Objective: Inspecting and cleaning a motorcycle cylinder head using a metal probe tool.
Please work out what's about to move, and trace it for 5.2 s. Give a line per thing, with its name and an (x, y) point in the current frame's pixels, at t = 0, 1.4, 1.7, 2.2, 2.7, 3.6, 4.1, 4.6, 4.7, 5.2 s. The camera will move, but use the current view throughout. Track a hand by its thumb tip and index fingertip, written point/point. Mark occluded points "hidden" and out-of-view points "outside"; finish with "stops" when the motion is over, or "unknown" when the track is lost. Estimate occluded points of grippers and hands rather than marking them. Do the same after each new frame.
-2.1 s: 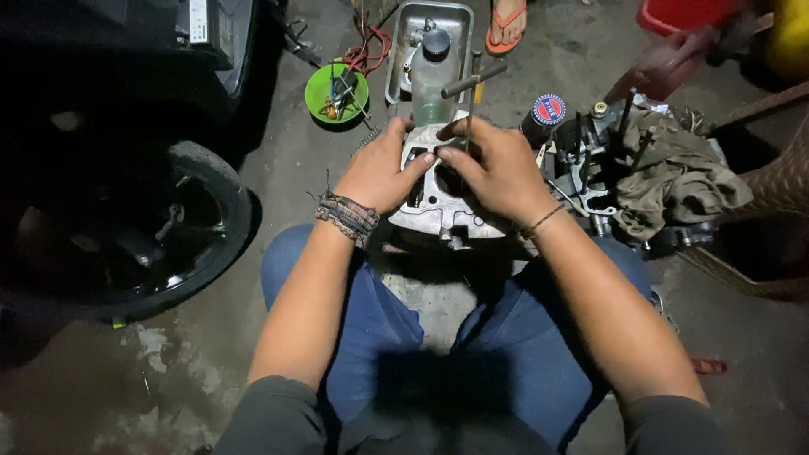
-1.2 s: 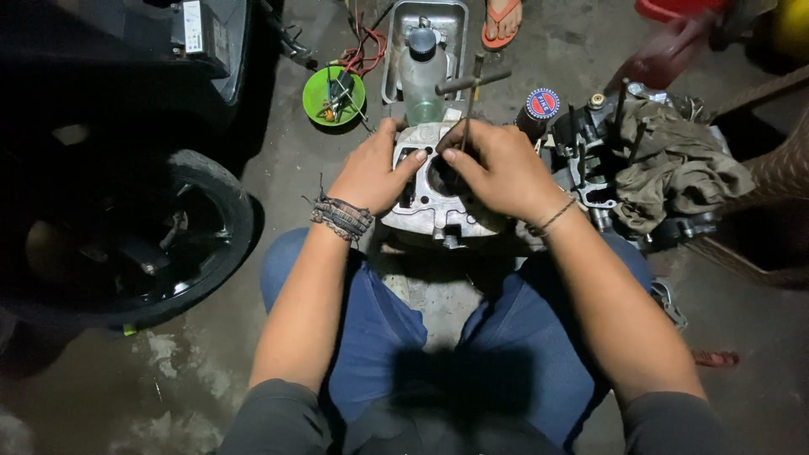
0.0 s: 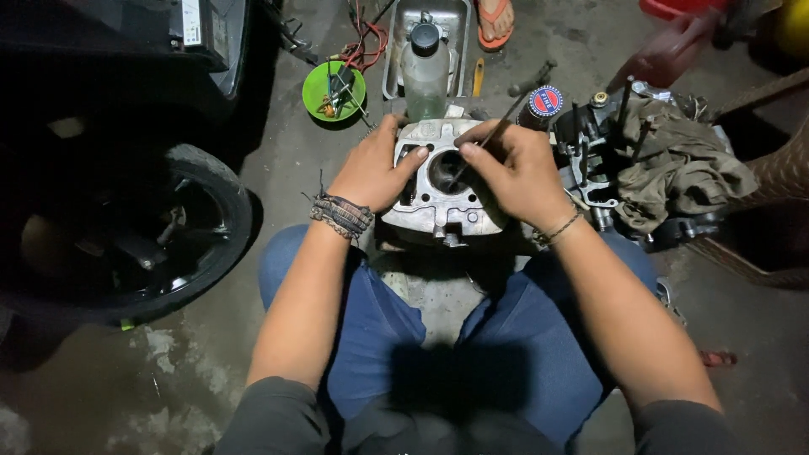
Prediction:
metal T-handle probe tool: (503, 121) (456, 133) (479, 135) (516, 142) (512, 146) (511, 143) (511, 136) (516, 135) stops
right hand: (465, 152)/(462, 145) (453, 156)/(466, 150) (484, 117)/(495, 119) (499, 149)/(499, 148) (505, 155)/(499, 146) (514, 139)/(511, 131) (493, 154)/(498, 138) (506, 147)/(513, 128) (505, 148)/(508, 130) (501, 142)/(506, 132)

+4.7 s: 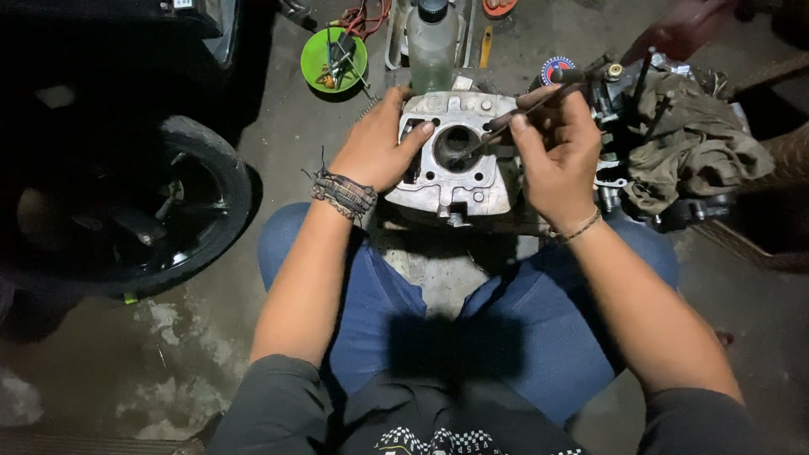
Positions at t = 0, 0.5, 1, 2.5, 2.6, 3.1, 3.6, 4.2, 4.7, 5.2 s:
metal T-handle probe tool: (533, 106) (537, 109) (537, 114) (534, 129) (533, 132) (525, 126) (497, 150) (512, 143) (527, 126) (524, 123)
right hand: (519, 123)/(523, 104) (516, 117)/(522, 106) (510, 123)/(516, 114) (502, 138)/(508, 125) (506, 138)/(506, 131) (505, 135)/(503, 130) (483, 163)/(496, 169) (491, 151)/(493, 148) (522, 132)/(523, 117) (513, 127)/(516, 113)

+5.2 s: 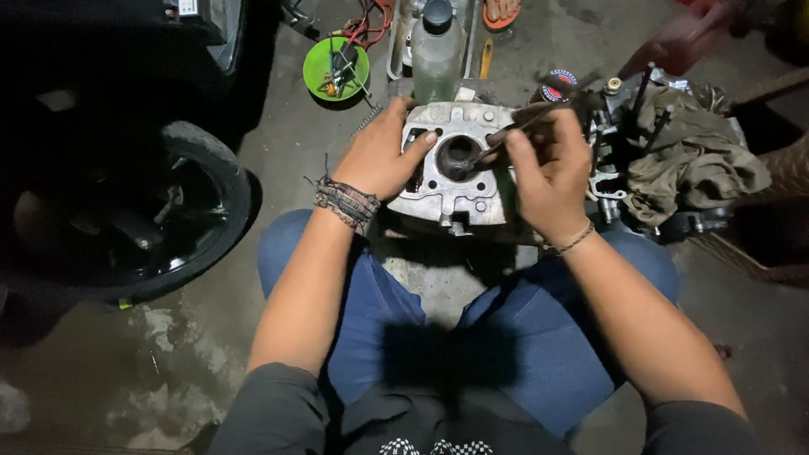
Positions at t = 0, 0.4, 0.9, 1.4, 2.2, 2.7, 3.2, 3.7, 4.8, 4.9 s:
metal T-handle probe tool: (526, 128) (526, 122) (538, 111) (532, 115) (523, 114) (536, 114) (522, 117) (522, 116) (515, 106) (515, 106)
right hand: (515, 131)/(519, 117) (503, 141)/(510, 125) (521, 126)/(522, 110) (513, 131)/(514, 118) (504, 134)/(502, 118) (513, 127)/(513, 112) (501, 133)/(501, 116) (497, 134)/(499, 119) (499, 126)/(498, 104) (496, 135)/(499, 108)

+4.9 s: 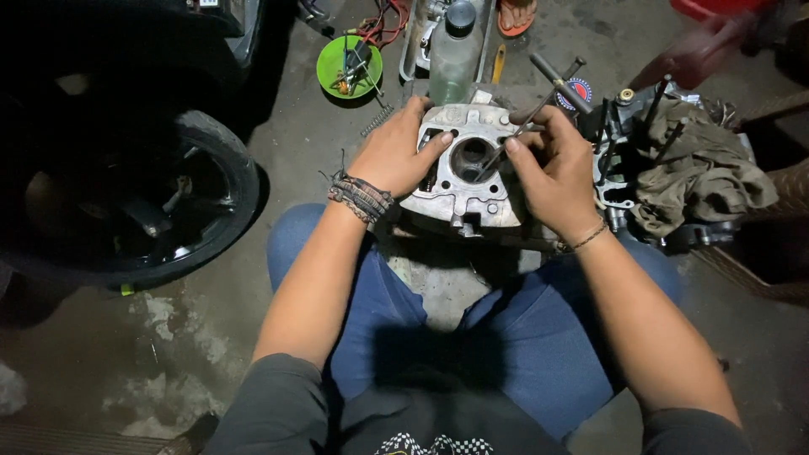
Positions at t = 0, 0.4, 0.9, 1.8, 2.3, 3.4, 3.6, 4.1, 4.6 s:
right hand: (511, 141)/(516, 115) (514, 140)/(516, 121) (513, 141)/(516, 121) (515, 141)/(516, 118) (518, 140)/(520, 119) (519, 139)/(520, 120) (522, 131)/(523, 117) stops

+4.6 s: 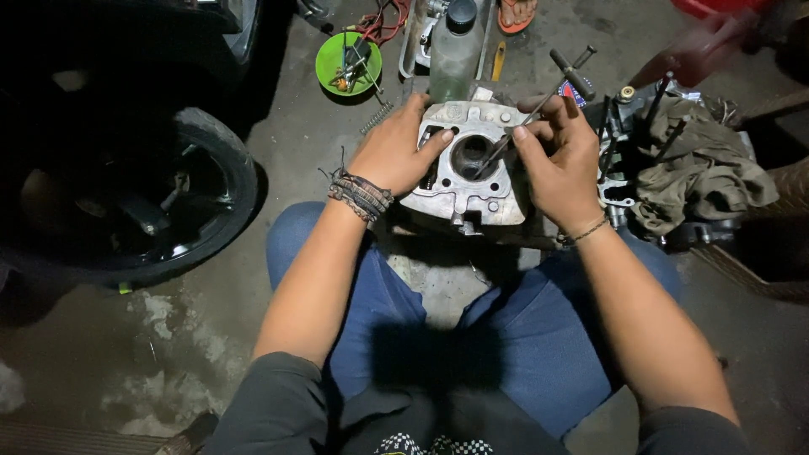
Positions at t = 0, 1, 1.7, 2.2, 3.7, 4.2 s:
metal T-handle probe tool: (538, 109) (546, 105) (553, 114) (555, 120) (564, 131) (578, 145)
left hand: (447, 134)/(428, 105) (511, 172)/(499, 114) (499, 165)/(486, 148) (497, 172)/(490, 124) (478, 213)/(459, 108) (476, 222)/(466, 116)
right hand: (521, 125)/(524, 103) (534, 128)/(539, 105) (528, 131)/(543, 111) (534, 131)/(544, 113) (540, 150)/(545, 131) (555, 160)/(564, 144)

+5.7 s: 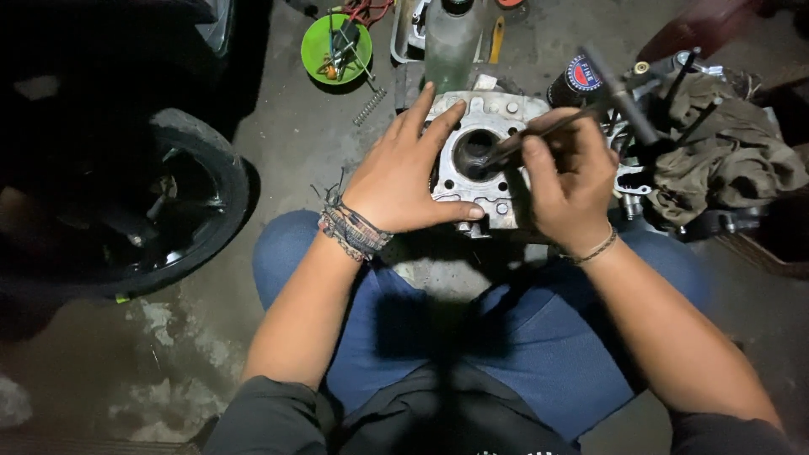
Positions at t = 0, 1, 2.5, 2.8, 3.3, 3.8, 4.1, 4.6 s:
metal T-handle probe tool: (565, 120) (552, 125) (555, 119) (531, 119) (521, 83) (520, 84) (519, 103) (543, 90)
right hand: (530, 140)/(536, 123) (525, 147)/(526, 128) (528, 139)/(530, 122) (510, 143)/(515, 116) (510, 117)/(521, 103) (510, 104)/(509, 81) (504, 121)/(509, 107) (526, 110)/(529, 84)

